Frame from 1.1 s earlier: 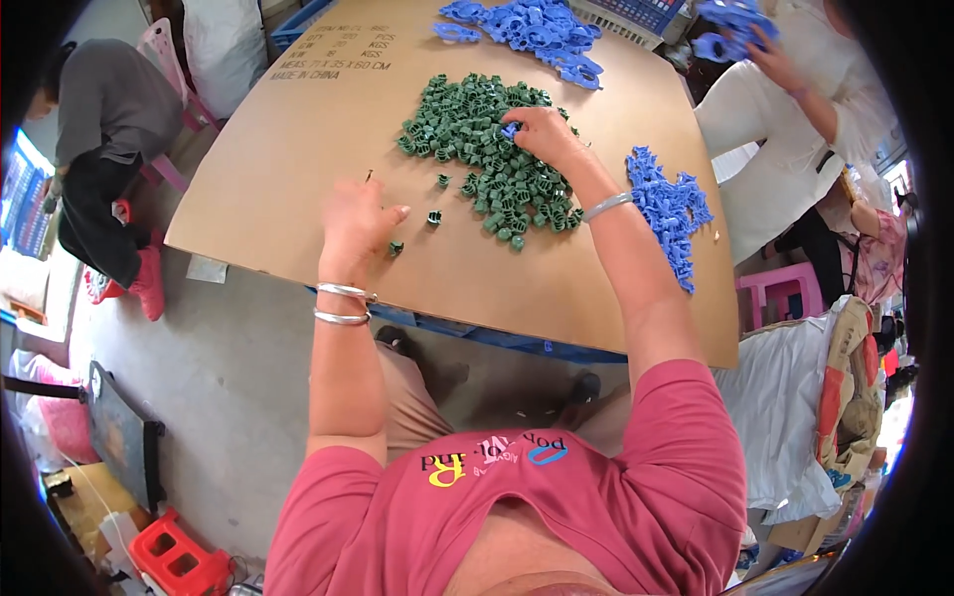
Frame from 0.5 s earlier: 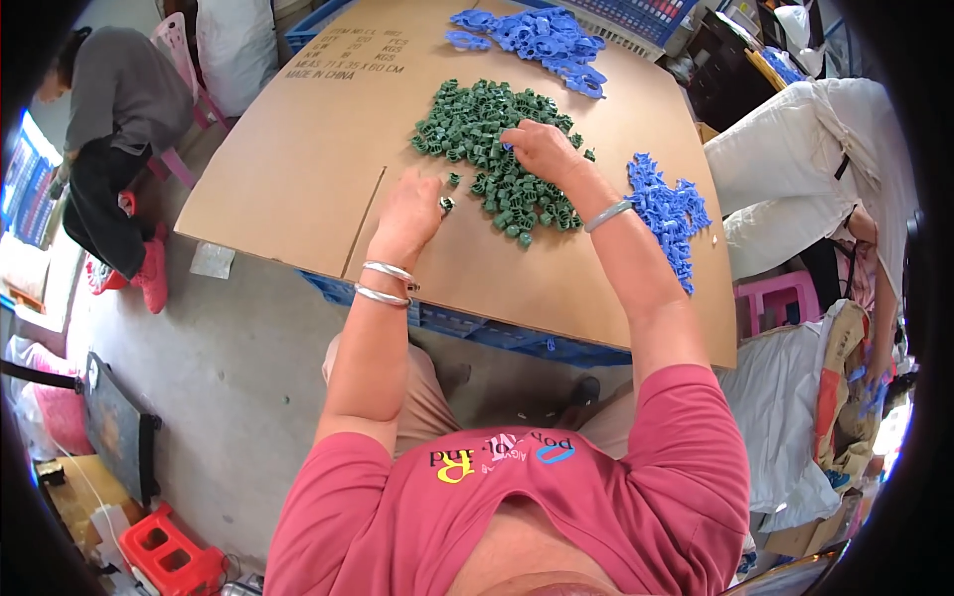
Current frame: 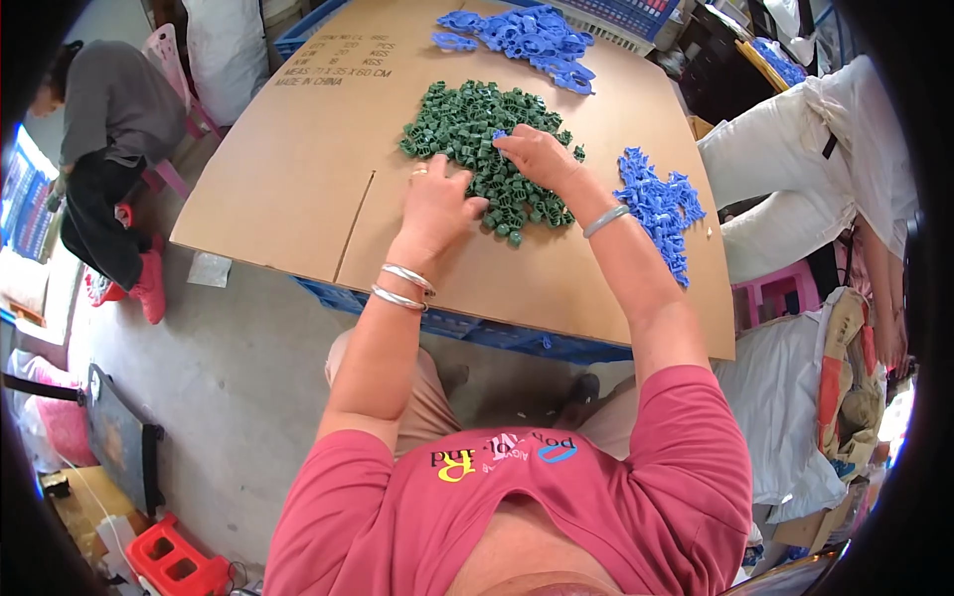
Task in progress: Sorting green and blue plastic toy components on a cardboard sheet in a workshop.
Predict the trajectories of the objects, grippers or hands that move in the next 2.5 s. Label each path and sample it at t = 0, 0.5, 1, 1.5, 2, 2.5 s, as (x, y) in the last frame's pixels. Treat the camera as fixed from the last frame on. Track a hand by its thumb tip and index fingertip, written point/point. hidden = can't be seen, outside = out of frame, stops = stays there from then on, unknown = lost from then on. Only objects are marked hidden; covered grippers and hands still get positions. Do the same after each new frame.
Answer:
small blue plastic piece: (499, 136) (678, 176) hidden hidden hidden hidden
small blue plastic piece: hidden (555, 167) (560, 169) (594, 160) hidden hidden
left hand: (481, 204)/(467, 182) (529, 225)/(529, 200) (526, 227)/(526, 208) (530, 231)/(536, 200) (539, 243)/(558, 219) (503, 199)/(511, 175)
right hand: (510, 150)/(498, 145) (660, 187)/(658, 186) (562, 165)/(562, 166) (601, 164)/(598, 165) (653, 224)/(652, 211) (647, 411)/(649, 408)

